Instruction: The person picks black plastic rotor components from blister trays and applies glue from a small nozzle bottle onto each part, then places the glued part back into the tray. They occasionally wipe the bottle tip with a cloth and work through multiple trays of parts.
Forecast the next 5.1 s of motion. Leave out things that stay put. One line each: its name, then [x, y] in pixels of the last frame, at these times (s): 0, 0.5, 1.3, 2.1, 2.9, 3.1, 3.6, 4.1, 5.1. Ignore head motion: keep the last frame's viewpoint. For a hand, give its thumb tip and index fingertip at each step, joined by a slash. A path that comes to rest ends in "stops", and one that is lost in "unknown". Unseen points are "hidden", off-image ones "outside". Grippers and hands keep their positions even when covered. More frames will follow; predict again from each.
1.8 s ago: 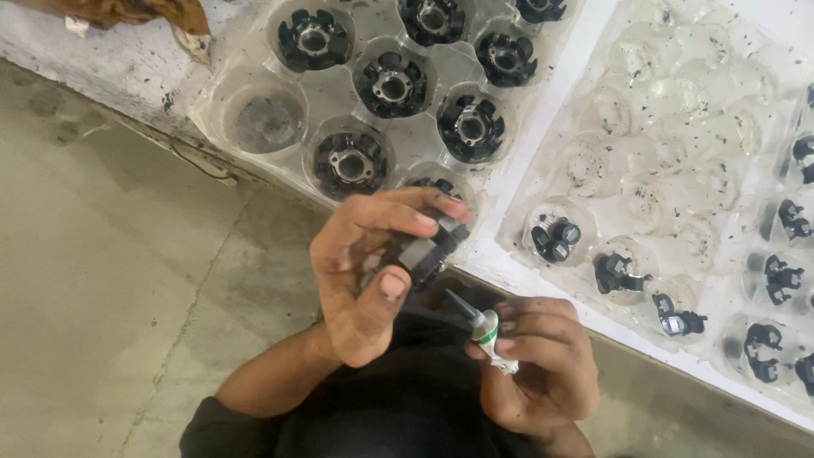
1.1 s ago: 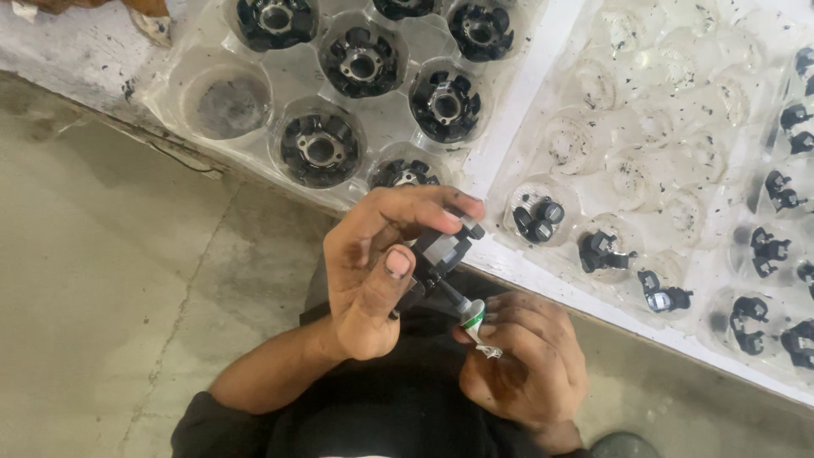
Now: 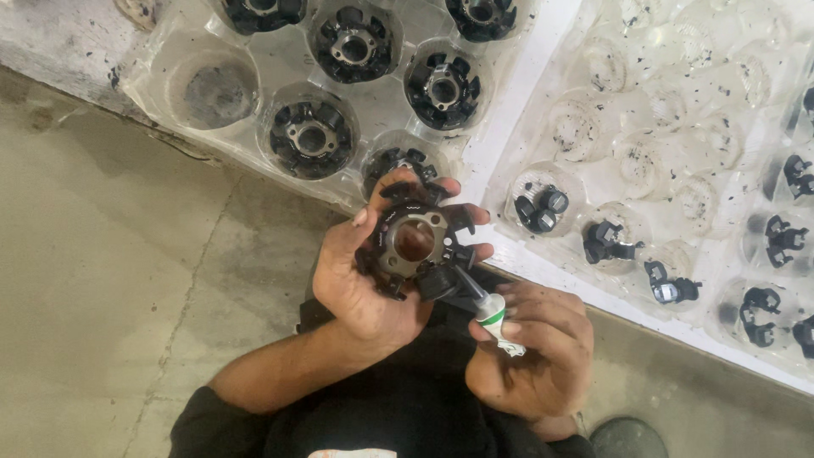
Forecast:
white and green glue tube: [491, 314] [484, 313] [503, 311] [518, 276] [465, 309] [466, 309] [468, 306] [470, 310] [472, 301]
black rotor with metal hub: [415, 239] [418, 242] [192, 52] [210, 87] stops
black rotor with metal hub: [263, 6] [263, 6] [263, 6] outside [379, 240] [379, 243] [402, 239] [387, 240] [407, 233]
left hand: [356, 214]/[413, 177] [368, 206]/[421, 191] [137, 13]/[167, 7] outside [359, 247]/[419, 200] [374, 257]/[430, 207] [398, 245]/[445, 208] [356, 212]/[414, 185] [364, 195]/[421, 182]
right hand: [478, 315]/[518, 324] [481, 311]/[508, 321] [490, 310]/[526, 315] [497, 283]/[536, 291] [463, 309]/[485, 322] [467, 314]/[487, 318] [476, 308]/[491, 313] [473, 313]/[493, 318] [473, 304]/[497, 307]

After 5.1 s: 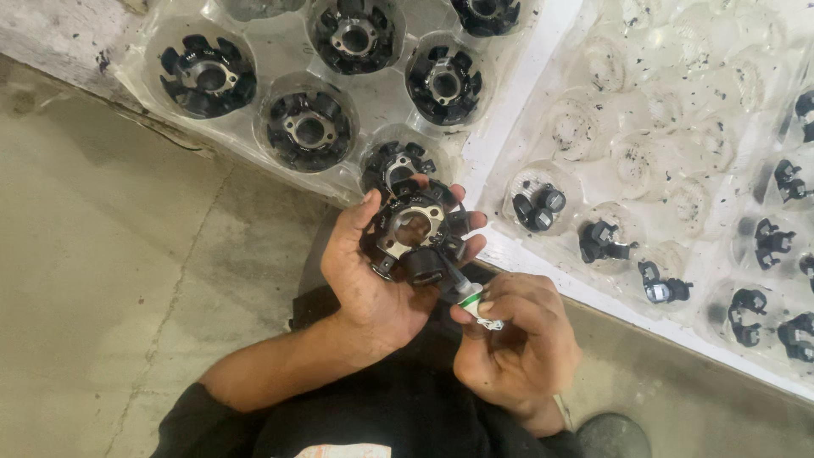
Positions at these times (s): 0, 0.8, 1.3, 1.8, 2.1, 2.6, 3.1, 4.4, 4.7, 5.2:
white and green glue tube: [471, 298] [470, 306] [494, 268] [483, 287] [472, 296] [468, 313] [464, 308] [479, 308] [479, 312] [484, 314]
black rotor with metal hub: [413, 229] [311, 67] outside stops
black rotor with metal hub: [309, 130] [309, 130] [309, 130] [356, 237] [368, 174] [406, 235] [423, 245] [419, 240] [422, 241] [429, 244]
right hand: [471, 301]/[496, 304] [460, 307]/[491, 311] [475, 275]/[504, 276] [465, 293]/[496, 299] [458, 303]/[488, 307] [466, 310]/[487, 321] [469, 309]/[487, 310] [472, 306]/[502, 317] [469, 306]/[500, 318] [473, 314]/[509, 316]

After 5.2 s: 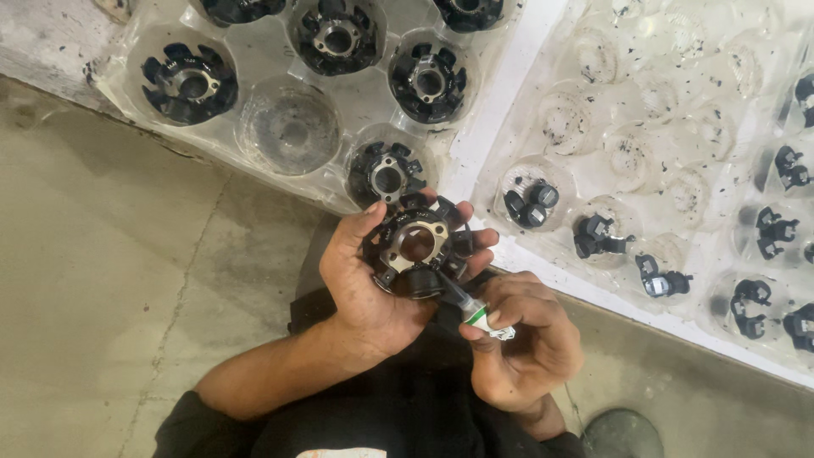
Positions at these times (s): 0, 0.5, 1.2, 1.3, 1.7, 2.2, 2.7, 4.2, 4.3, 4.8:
white and green glue tube: [474, 313] [488, 333] [477, 293] [478, 290] [474, 294] [494, 322] [470, 320] [470, 325] [471, 324] [498, 327]
black rotor with metal hub: [417, 244] [351, 181] [296, 126] stops
black rotor with metal hub: [337, 38] [337, 38] [337, 38] [337, 38] [350, 46] [376, 212] [386, 209] [429, 239] [421, 237] [420, 241]
left hand: [371, 203]/[431, 194] [276, 147]/[351, 131] [301, 86]/[321, 59] [328, 66]/[331, 44] [377, 67]/[346, 41] [381, 291]/[333, 148] [365, 252]/[398, 169] [407, 258]/[442, 218] [395, 246]/[431, 204] [377, 224]/[427, 185]
right hand: [463, 314]/[499, 315] [474, 337]/[514, 333] [452, 302]/[496, 302] [455, 300]/[498, 301] [455, 303]/[497, 301] [473, 329]/[510, 329] [464, 325]/[490, 328] [467, 322]/[491, 325] [466, 325]/[490, 327] [486, 318]/[523, 333]

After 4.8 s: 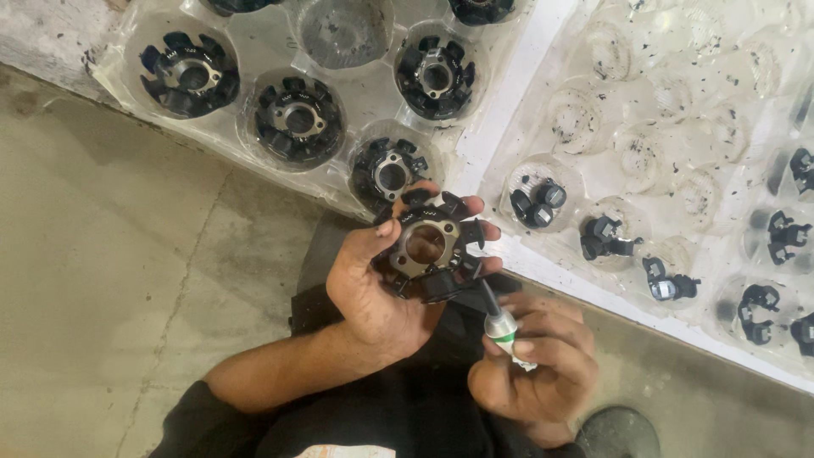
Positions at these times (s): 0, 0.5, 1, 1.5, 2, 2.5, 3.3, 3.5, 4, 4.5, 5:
white and green glue tube: [502, 331] [480, 322] [483, 331] [498, 320] [491, 316] [487, 297] [488, 293] [473, 304] [475, 324] [470, 324] [468, 328]
black rotor with metal hub: [426, 244] [427, 250] [432, 252] [347, 67] [353, 22] [346, 27] stops
black rotor with metal hub: [392, 174] [392, 174] [392, 174] [392, 174] [392, 174] [392, 174] [395, 203] [394, 181] [430, 253] [439, 256] [438, 248]
left hand: [381, 224]/[433, 184] [394, 227]/[440, 194] [395, 219]/[448, 201] [296, 12]/[350, 12] [344, 5]/outside [403, 205]/[390, 186] [383, 265]/[381, 134] [344, 215]/[403, 113] [422, 281]/[456, 229] [439, 280]/[470, 238] [430, 263]/[462, 224]
right hand: [490, 321]/[529, 338] [479, 324]/[505, 332] [479, 323]/[507, 335] [489, 322]/[524, 325] [480, 317]/[511, 320] [474, 304]/[507, 306] [481, 295]/[514, 290] [469, 303]/[494, 285] [474, 314]/[487, 308] [466, 315]/[480, 304] [468, 318]/[478, 308]

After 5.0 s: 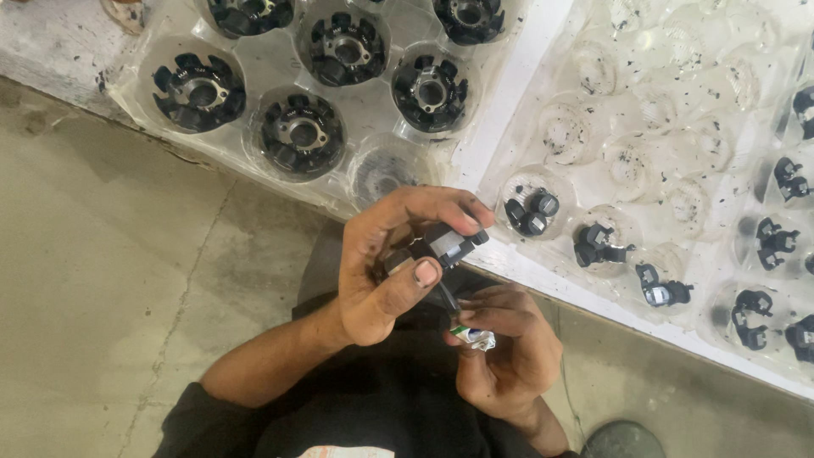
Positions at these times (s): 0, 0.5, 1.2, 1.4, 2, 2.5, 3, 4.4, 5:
white and green glue tube: [466, 332] [484, 332] [475, 336] [475, 335] [496, 319] [485, 310] [553, 245] [485, 344] [482, 340]
black rotor with metal hub: [435, 251] [424, 248] [425, 255] [427, 256] [396, 193] [392, 185] stops
black rotor with metal hub: [430, 93] [430, 93] [430, 93] [430, 93] [430, 93] [430, 93] [482, 250] [466, 270] [474, 266]
left hand: [427, 266]/[457, 230] [375, 220]/[429, 192] [388, 216]/[441, 210] [384, 209]/[445, 209] [392, 172]/[412, 155] [473, 126]/[431, 96] [494, 284]/[476, 228] [431, 271]/[485, 242] [445, 255]/[492, 243]
right hand: [466, 322]/[475, 312] [476, 320]/[506, 315] [467, 324]/[488, 320] [463, 330]/[485, 320] [484, 320]/[506, 308] [478, 314]/[499, 298] [564, 262]/[569, 232] [464, 338]/[480, 327] [462, 329]/[474, 324]

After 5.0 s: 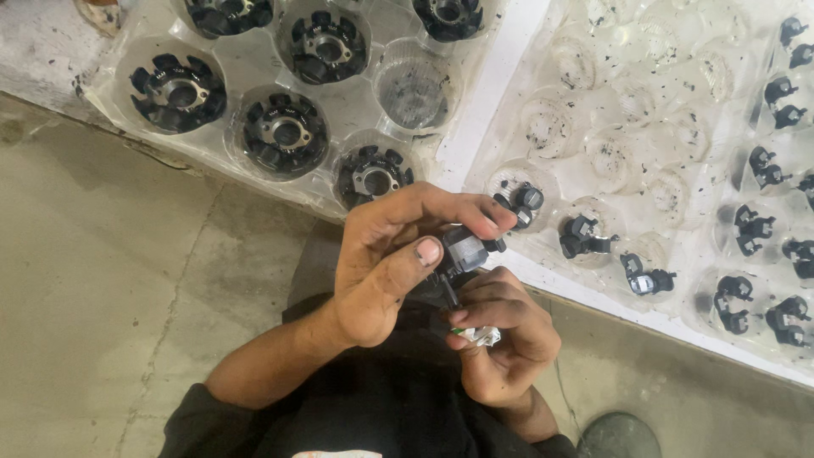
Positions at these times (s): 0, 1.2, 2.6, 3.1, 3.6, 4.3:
white and green glue tube: [469, 331] [491, 346] [498, 312] [500, 301] [490, 305] [483, 336]
black rotor with metal hub: [455, 254] [436, 253] [419, 93] stops
black rotor with metal hub: outside outside outside outside outside [438, 243]
left hand: [427, 245]/[474, 233] [391, 206]/[448, 200] [415, 54]/[437, 45] unknown
right hand: [449, 321]/[461, 315] [473, 328]/[486, 326] [482, 317]/[494, 305] [487, 305]/[496, 293] [477, 312]/[487, 301] [474, 342]/[477, 322]

